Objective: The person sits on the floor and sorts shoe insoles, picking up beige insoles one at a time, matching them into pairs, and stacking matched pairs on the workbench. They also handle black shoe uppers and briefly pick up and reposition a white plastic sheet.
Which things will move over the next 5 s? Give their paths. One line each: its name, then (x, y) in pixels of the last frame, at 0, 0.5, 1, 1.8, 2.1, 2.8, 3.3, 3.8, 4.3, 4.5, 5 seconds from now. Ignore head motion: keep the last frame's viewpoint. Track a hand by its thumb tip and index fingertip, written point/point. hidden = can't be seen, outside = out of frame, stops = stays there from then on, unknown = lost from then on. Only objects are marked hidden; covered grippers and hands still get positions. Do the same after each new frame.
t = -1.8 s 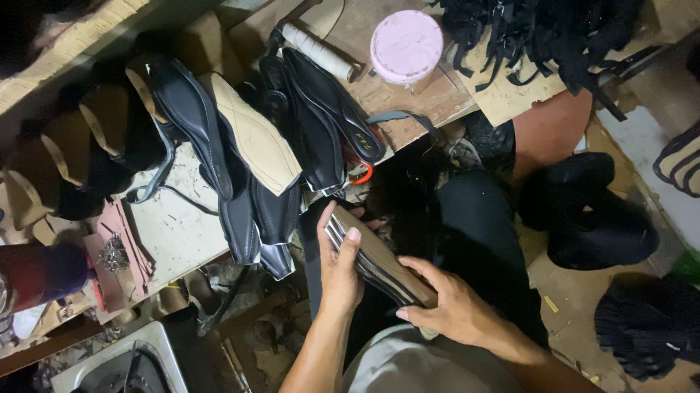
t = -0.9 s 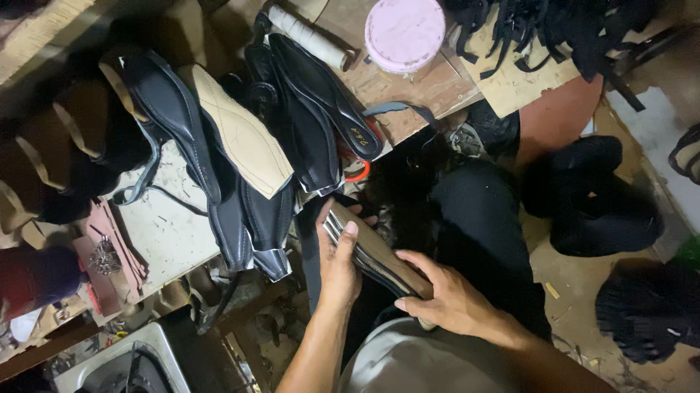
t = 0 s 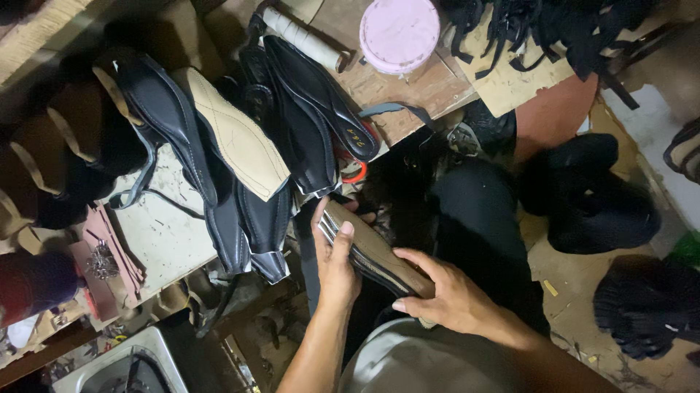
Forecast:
stack of beige insoles: (374, 257) (371, 263) (369, 265) (374, 253) (375, 239) (379, 278) (383, 290) (376, 307) (385, 341) (402, 340) (458, 325)
left hand: (347, 226)/(328, 197) (343, 232)/(324, 204) (341, 235)/(323, 207) (348, 222)/(332, 200) (351, 210)/(336, 190) (354, 245)/(328, 212) (356, 257)/(334, 223) (345, 279)/(326, 240) (357, 337)/(371, 294) (369, 338)/(382, 305) (381, 338)/(408, 310)
right hand: (400, 306)/(395, 249) (392, 311)/(391, 252) (391, 315)/(388, 256) (394, 297)/(391, 245) (398, 283)/(395, 233) (402, 319)/(398, 266) (409, 336)/(405, 278) (396, 362)/(400, 286) (416, 376)/(415, 326) (449, 355)/(453, 322) (464, 373)/(485, 324)

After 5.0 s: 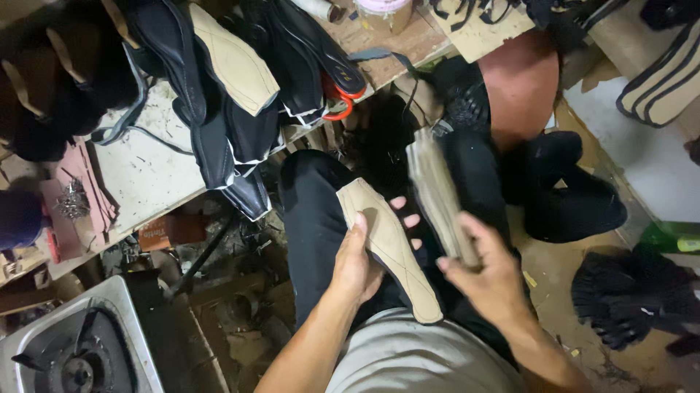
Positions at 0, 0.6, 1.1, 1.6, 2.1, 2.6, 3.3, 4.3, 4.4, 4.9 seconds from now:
stack of beige insoles: (435, 207) (395, 245) (463, 207) outside outside hidden hidden hidden hidden hidden
stack of black and beige insoles: (308, 52) (308, 52) (308, 52) (308, 52) (308, 52) (308, 52) (322, 39) (327, 42) (347, 45) (392, 247)
left hand: (358, 214)/(386, 200) (366, 231)/(392, 221) (393, 230)/(396, 201) (384, 232)/(387, 220) (386, 233)/(388, 223) (373, 193)/(376, 174) (348, 171)/(352, 153) (351, 175)/(356, 158) (347, 174)/(354, 157) (383, 215)/(397, 179)
right hand: (442, 262)/(462, 215) (411, 309)/(422, 261) (448, 273)/(485, 233) outside outside (579, 158)/(615, 125) (347, 51)/(339, 18) (338, 58)/(343, 4) (362, 71)/(369, 12) (437, 222)/(417, 208)

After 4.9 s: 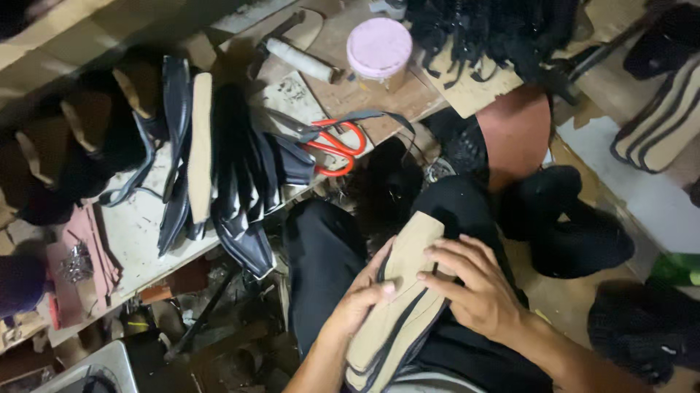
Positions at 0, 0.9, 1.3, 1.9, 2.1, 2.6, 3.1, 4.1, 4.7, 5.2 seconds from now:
stack of black and beige insoles: (399, 300) (406, 281) (421, 274) (423, 272) (414, 273) (405, 279) (415, 272) (420, 295) (428, 299) (431, 300)
beige insole with black edge: hidden hidden hidden hidden hidden (444, 262) (477, 272) outside outside outside
beige insole with black edge: hidden hidden hidden (435, 268) (464, 266) (488, 258) (521, 281) hidden (672, 236) outside
left hand: (388, 280)/(400, 238) (396, 289)/(426, 286) (372, 278)/(418, 267) (416, 290)/(412, 255) (417, 297)/(410, 258) (408, 289)/(409, 255) (412, 287)/(405, 256) (405, 306)/(399, 270) (417, 308)/(420, 281) (423, 310)/(424, 282)
right hand: (444, 286)/(423, 273) (432, 320)/(440, 275) (450, 311)/(454, 270) (438, 328)/(459, 275) (456, 318)/(464, 284) (489, 315)/(488, 294) (512, 322)/(515, 306) outside (652, 287)/(659, 264) outside

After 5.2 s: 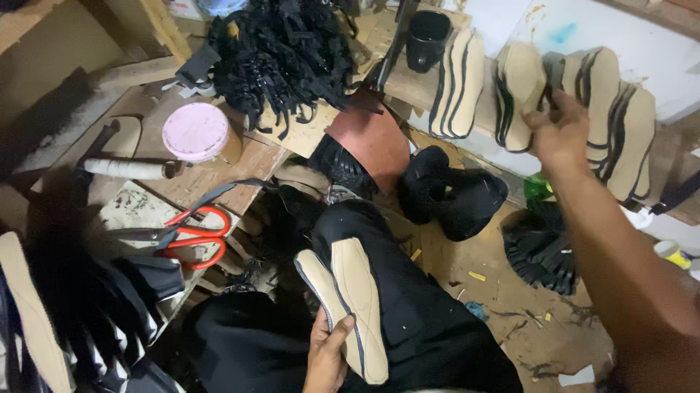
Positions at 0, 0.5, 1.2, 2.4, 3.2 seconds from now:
stack of black and beige insoles: (348, 306) (385, 302) (408, 291) (324, 305) (613, 107)
beige insole with black edge: hidden hidden (365, 287) hidden (312, 344)
left hand: (351, 318)/(345, 292) (390, 332)/(388, 300) (335, 324)/(318, 294) (352, 357)/(350, 322) (308, 323)/(304, 308)
right hand: (527, 114)/(546, 95) (383, 274)/(383, 230) (408, 271)/(414, 235) (371, 385)/(355, 316) (603, 124)/(654, 92)

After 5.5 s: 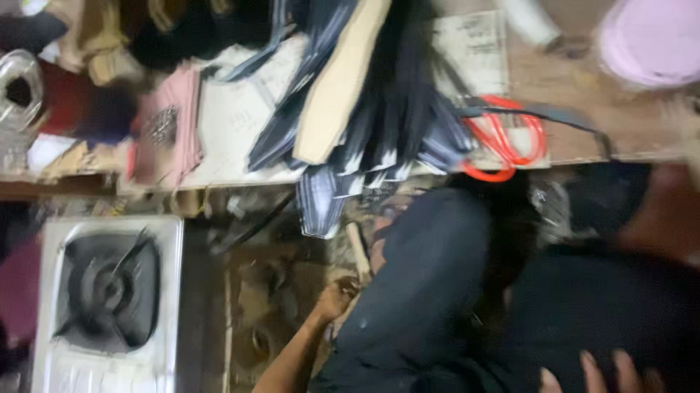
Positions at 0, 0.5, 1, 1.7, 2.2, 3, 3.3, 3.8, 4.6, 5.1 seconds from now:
beige insole with black edge: (359, 253) hidden hidden (451, 279) (452, 298) outside outside outside hidden hidden
beige stitched insole: (341, 82) (341, 82) (341, 82) (341, 82) (341, 82) (341, 82) (341, 82) (341, 82) (341, 82) (288, 34)
bunch of black and beige insoles: (306, 66) (306, 66) (306, 66) (306, 66) (306, 66) (306, 66) (306, 66) (306, 66) (306, 66) (277, 17)
left hand: (353, 288)/(358, 276) (365, 247)/(361, 242) (352, 257)/(351, 247) (422, 357)/(435, 344) (439, 347)/(449, 318) (395, 275)/(400, 290) (409, 293)/(411, 303) (440, 324)/(432, 323) (340, 132)/(300, 51) (267, 103)/(261, 64)

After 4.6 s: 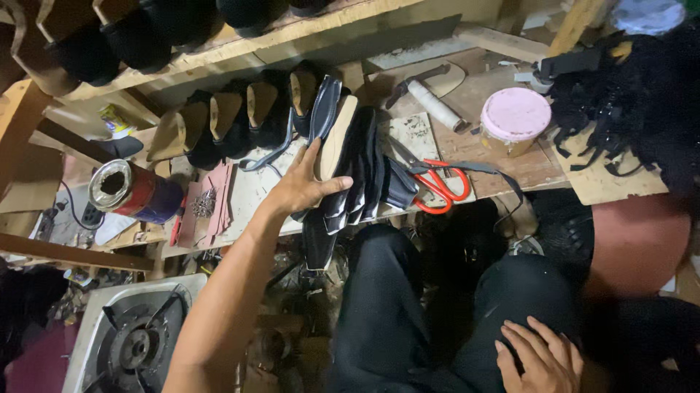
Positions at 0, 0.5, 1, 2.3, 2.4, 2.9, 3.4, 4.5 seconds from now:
beige stitched insole: (336, 140) (307, 126) outside (451, 341) (504, 332) hidden hidden hidden
bunch of black and beige insoles: (323, 111) (301, 119) (465, 383) (438, 286) (445, 317) (456, 324) (452, 321) (485, 327)
left hand: (344, 181)/(314, 137) (293, 170)/(289, 146) outside (412, 314)/(449, 308) (418, 317)/(447, 308) (438, 342)/(455, 326) (434, 342)/(454, 325) (448, 366)/(466, 334)
right hand: (499, 347)/(506, 333) (500, 356)/(506, 338) (497, 391)/(517, 345) outside outside outside/(486, 379) outside/(501, 373) outside/(539, 378)

